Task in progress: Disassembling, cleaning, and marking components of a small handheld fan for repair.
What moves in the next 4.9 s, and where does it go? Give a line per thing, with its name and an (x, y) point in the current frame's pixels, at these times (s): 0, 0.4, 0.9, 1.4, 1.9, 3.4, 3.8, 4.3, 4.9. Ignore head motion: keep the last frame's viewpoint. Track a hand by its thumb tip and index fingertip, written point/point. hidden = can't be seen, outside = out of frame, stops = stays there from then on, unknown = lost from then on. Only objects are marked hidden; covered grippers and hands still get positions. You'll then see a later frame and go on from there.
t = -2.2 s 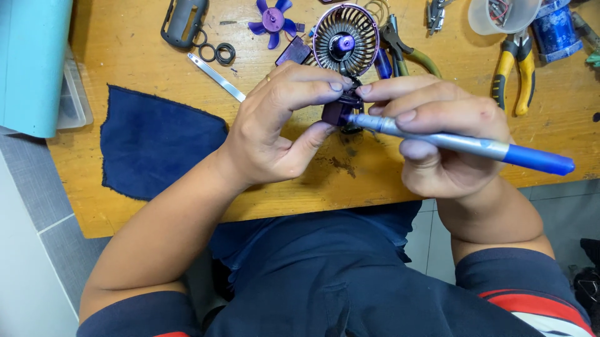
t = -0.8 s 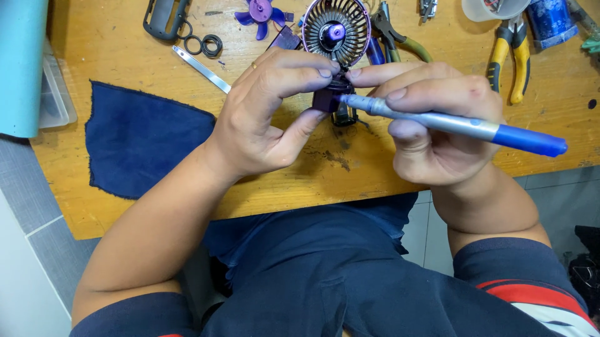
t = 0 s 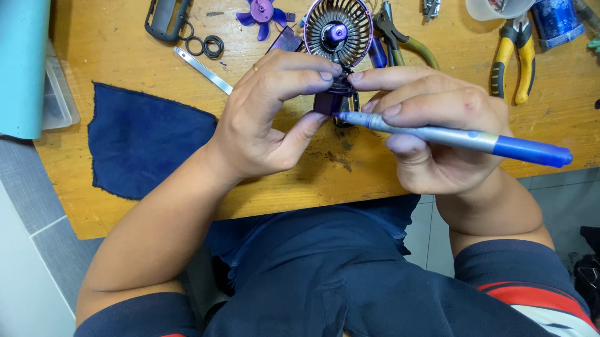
blue and silver marker pen: (454, 137) (458, 132) (460, 129) (464, 133) (458, 139) (464, 126) (457, 134) (455, 140) (456, 141)
left hand: (323, 108)/(323, 82) (323, 109)/(319, 75) (324, 108)/(316, 74) (324, 109)/(315, 74) (322, 109)/(312, 74) (322, 114)/(320, 74) (323, 113)/(319, 73) (321, 114)/(317, 75) (320, 110)/(316, 78)

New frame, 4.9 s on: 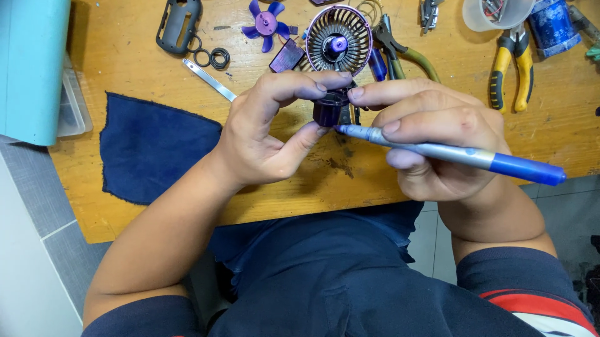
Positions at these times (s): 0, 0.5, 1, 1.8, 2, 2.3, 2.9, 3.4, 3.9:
blue and silver marker pen: (451, 154) (448, 152) (453, 147) (452, 152) (464, 148) (483, 133) (462, 149) (445, 157) (445, 161)
right hand: (393, 155)/(390, 132) (396, 151)/(393, 128) (401, 149)/(392, 125) (400, 152)/(395, 128) (406, 151)/(398, 128) (428, 140)/(415, 116) (406, 149)/(401, 123) (394, 149)/(394, 127) (396, 156)/(391, 133)

